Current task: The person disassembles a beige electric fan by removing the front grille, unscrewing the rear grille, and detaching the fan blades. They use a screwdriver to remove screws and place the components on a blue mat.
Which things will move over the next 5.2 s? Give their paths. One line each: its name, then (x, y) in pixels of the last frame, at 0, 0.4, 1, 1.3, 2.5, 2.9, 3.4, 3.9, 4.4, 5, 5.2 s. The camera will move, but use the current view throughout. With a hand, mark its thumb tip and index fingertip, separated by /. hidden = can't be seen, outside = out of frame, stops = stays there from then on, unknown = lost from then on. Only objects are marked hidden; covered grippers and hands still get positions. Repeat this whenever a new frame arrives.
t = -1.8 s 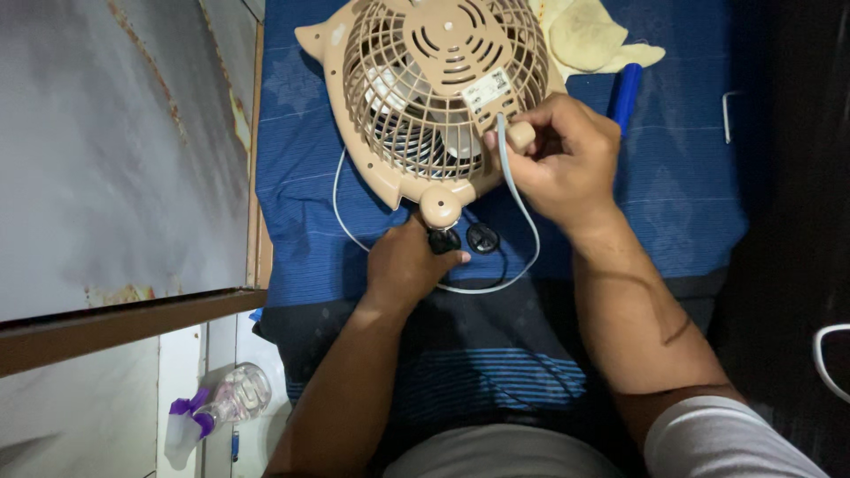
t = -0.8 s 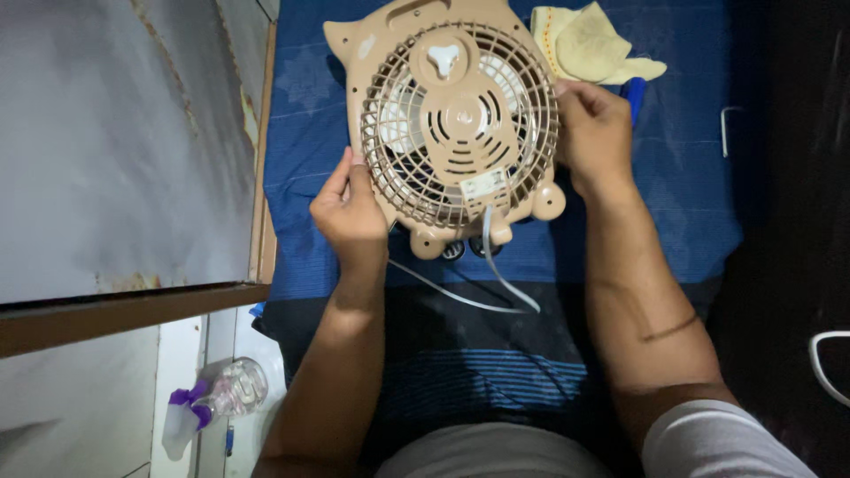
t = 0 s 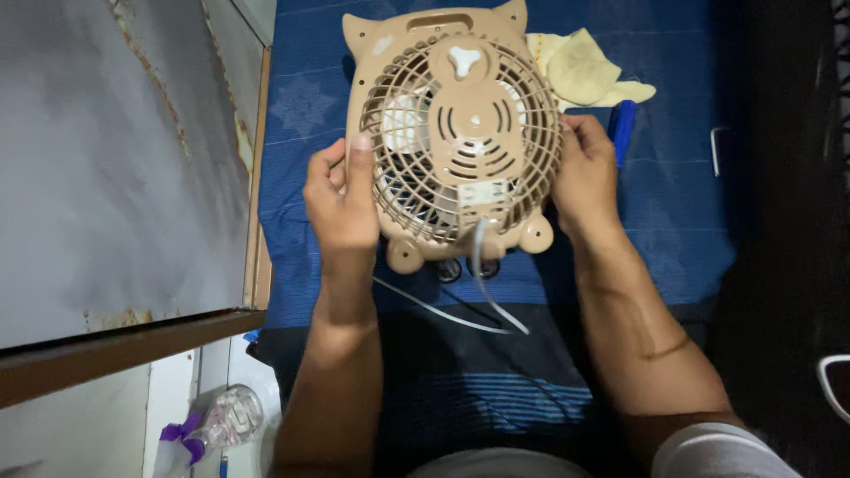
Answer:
beige rear fan housing with white blades and cord: (458, 135) (457, 137) (458, 140) (465, 142) (485, 126) (460, 113) (420, 102) (410, 105) (483, 115) (482, 120) (482, 126)
left hand: (360, 145)/(354, 143) (366, 143)/(359, 135) (346, 156)/(365, 139) (336, 172)/(341, 137) (357, 186)/(376, 179) (354, 195)/(342, 143) (307, 156)/(285, 109) (371, 142)/(333, 92) (475, 234)/(514, 183) (552, 333)/(508, 252) (323, 227)/(278, 167)
right hand: (564, 120)/(548, 122) (565, 119)/(548, 117) (581, 114)/(568, 109) (579, 120)/(572, 121) (613, 105)/(609, 97) (590, 117)/(583, 106) (557, 115)/(512, 97) (578, 106)/(509, 77) (588, 108)/(492, 92) (526, 132)/(472, 128) (532, 128)/(479, 124)

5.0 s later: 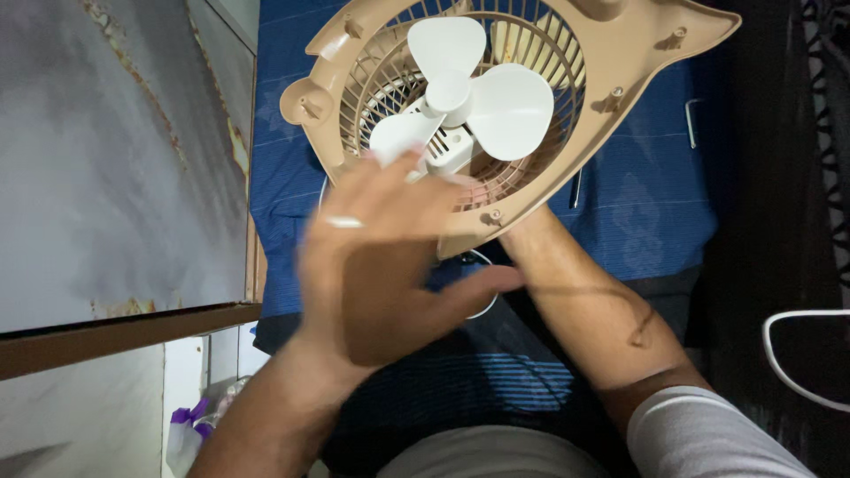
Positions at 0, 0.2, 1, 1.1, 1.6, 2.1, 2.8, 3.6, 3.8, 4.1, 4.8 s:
beige rear fan housing with white blades and cord: (458, 96) (458, 102) (453, 91) (443, 99) (420, 145) (397, 137) (409, 153) (424, 158) (423, 153) (400, 144) (397, 142)
blue-handled screwdriver: (578, 189) (578, 189) (578, 189) (578, 189) (578, 189) (578, 189) (640, 117) (616, 113) (610, 112) (601, 110) (601, 110)
left hand: (509, 281)/(460, 203) (281, 184)/(239, 132) (332, 149)/(350, 110) (340, 159)/(360, 118) (327, 224)/(356, 194) (312, 219)/(331, 184) (326, 236)/(331, 184) (341, 235)/(342, 178) (353, 240)/(347, 176) (349, 241)/(335, 179) (357, 237)/(335, 176)
right hand: (502, 106)/(449, 105) (507, 101)/(455, 100) (513, 103)/(462, 103) (513, 103)/(464, 102) (561, 121)/(520, 132) (645, 129)/(652, 118) (630, 142)/(644, 140) (595, 113)/(628, 89) (580, 111)/(606, 90) (546, 136)/(555, 122) (508, 223)/(543, 143)

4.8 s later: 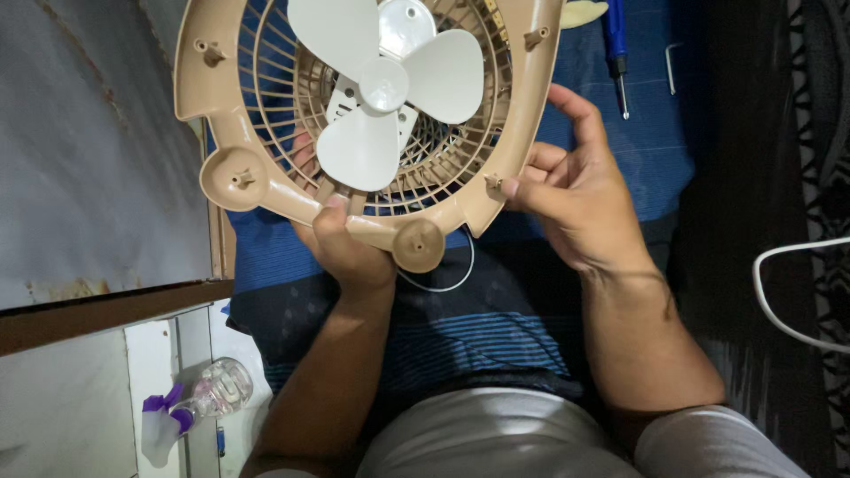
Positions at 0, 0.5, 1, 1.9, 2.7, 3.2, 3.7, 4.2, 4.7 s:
beige rear fan housing with white blades and cord: (377, 86) (374, 84) (367, 84) (393, 91) (410, 91) (464, 114) (478, 116) (470, 130) (464, 136)
left hand: (336, 203)/(306, 132) (334, 203)/(305, 133) (340, 201)/(294, 143) (355, 208)/(320, 157) (353, 202)/(326, 142) (383, 216)/(350, 151) (393, 237)/(366, 171) (373, 237)/(360, 171) (346, 223)/(352, 151)
right hand: (509, 180)/(546, 85) (551, 150)/(503, 134) (630, 147)/(563, 105) (586, 173)/(648, 116) (558, 201)/(569, 110) (665, 108)/(562, 78) (687, 131)/(595, 84) (707, 167)/(606, 100) (783, 135)/(654, 85)

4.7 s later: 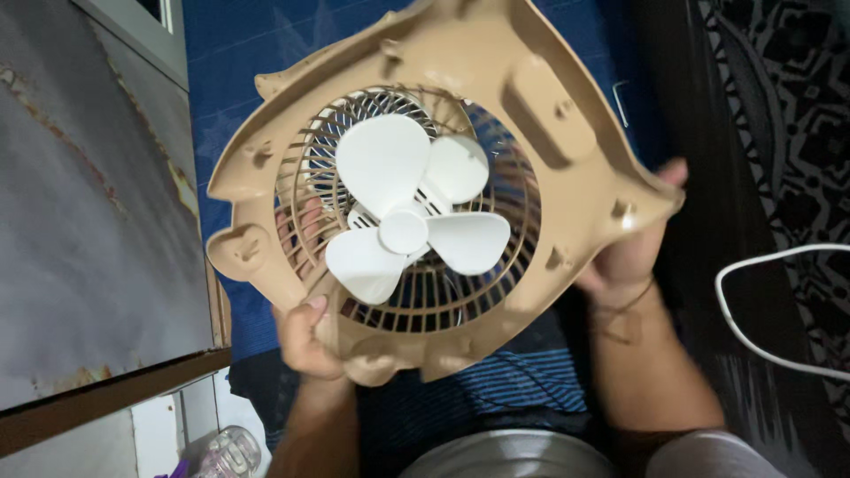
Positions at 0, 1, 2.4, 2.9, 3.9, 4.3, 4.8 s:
beige rear fan housing with white blades and cord: (409, 212) (356, 202) (363, 201) (364, 200) (402, 253) (406, 252) (401, 257)
left hand: (316, 305)/(316, 236) (287, 291)/(273, 214) (288, 295)/(278, 216) (291, 299)/(268, 215) (302, 334)/(297, 258) (307, 344)/(300, 267) (297, 337)/(305, 260)
right hand: (674, 175)/(562, 147) (592, 179)/(592, 126) (543, 192)/(556, 165) (544, 186)/(550, 168) (523, 134)/(528, 104) (524, 132)/(530, 100) (566, 86)/(542, 71)

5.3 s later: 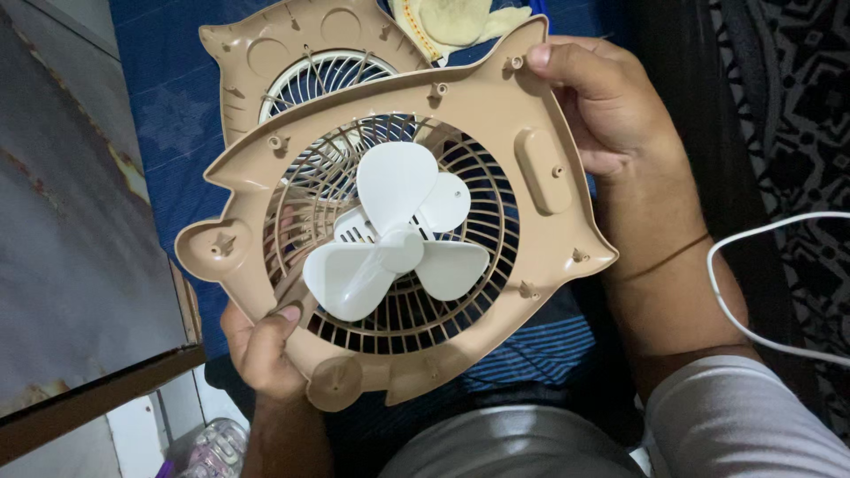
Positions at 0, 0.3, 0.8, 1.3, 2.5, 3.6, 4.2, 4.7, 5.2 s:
beige rear fan housing with white blades and cord: (394, 236) (400, 234) (391, 229) (396, 227) (373, 197) (332, 165) (331, 171) (303, 170) (297, 163)
left hand: (284, 315)/(291, 240) (291, 313)/(293, 239) (286, 311)/(281, 233) (291, 313)/(292, 236) (274, 299)/(272, 217) (296, 286)/(247, 230) (318, 301)/(293, 261) (297, 297)/(240, 261) (273, 291)/(215, 226)
right hand: (541, 58)/(510, 65) (528, 64)/(511, 64) (501, 144)/(547, 40) (548, 116)/(555, 96) (567, 82)/(518, 96) (466, 259)/(439, 246) (467, 232)/(439, 187) (473, 220)/(449, 206) (458, 274)/(470, 262)

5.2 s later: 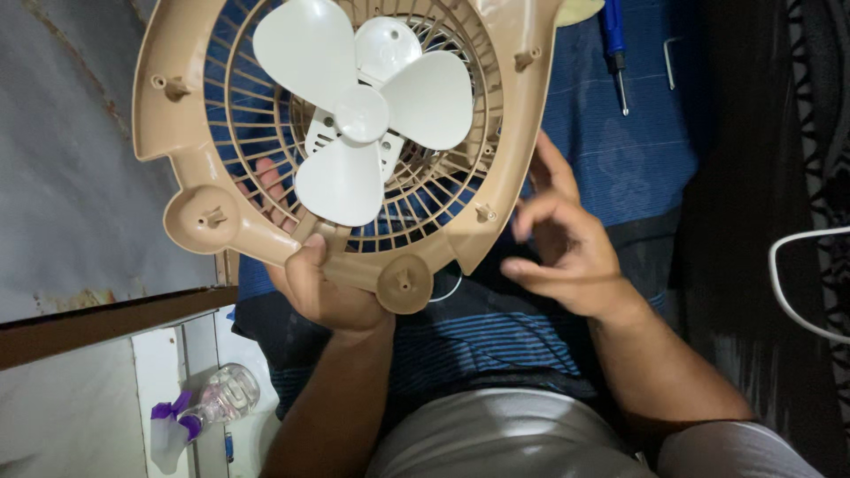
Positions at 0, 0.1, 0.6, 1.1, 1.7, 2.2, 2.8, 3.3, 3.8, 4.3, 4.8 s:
beige rear fan housing with white blades and cord: (353, 113) (357, 113) (364, 112) (353, 116) (367, 112) (371, 108) (379, 112) (366, 106) (360, 107) (365, 107) (367, 111)
blue-handled screwdriver: (614, 42) (614, 42) (614, 42) (614, 42) (614, 42) (614, 42) (649, 38) (676, 230) (652, 240) (645, 236) (681, 242)
left hand: (312, 243)/(258, 167) (314, 240)/(261, 161) (323, 246)/(269, 167) (322, 238)/(288, 191) (327, 234)/(277, 162) (322, 231)/(275, 151) (317, 224)/(279, 145) (313, 220)/(258, 146) (313, 223)/(257, 153) (314, 226)/(264, 156) (321, 228)/(257, 158)
right hand: (501, 256)/(515, 246) (498, 259)/(517, 259) (514, 246)/(537, 254) (485, 241)/(508, 214) (540, 192)/(522, 177) (534, 194)/(518, 191) (631, 79)/(636, 86) (523, 226)/(531, 214) (510, 223)/(520, 216) (505, 224)/(506, 215) (532, 215)/(548, 203)

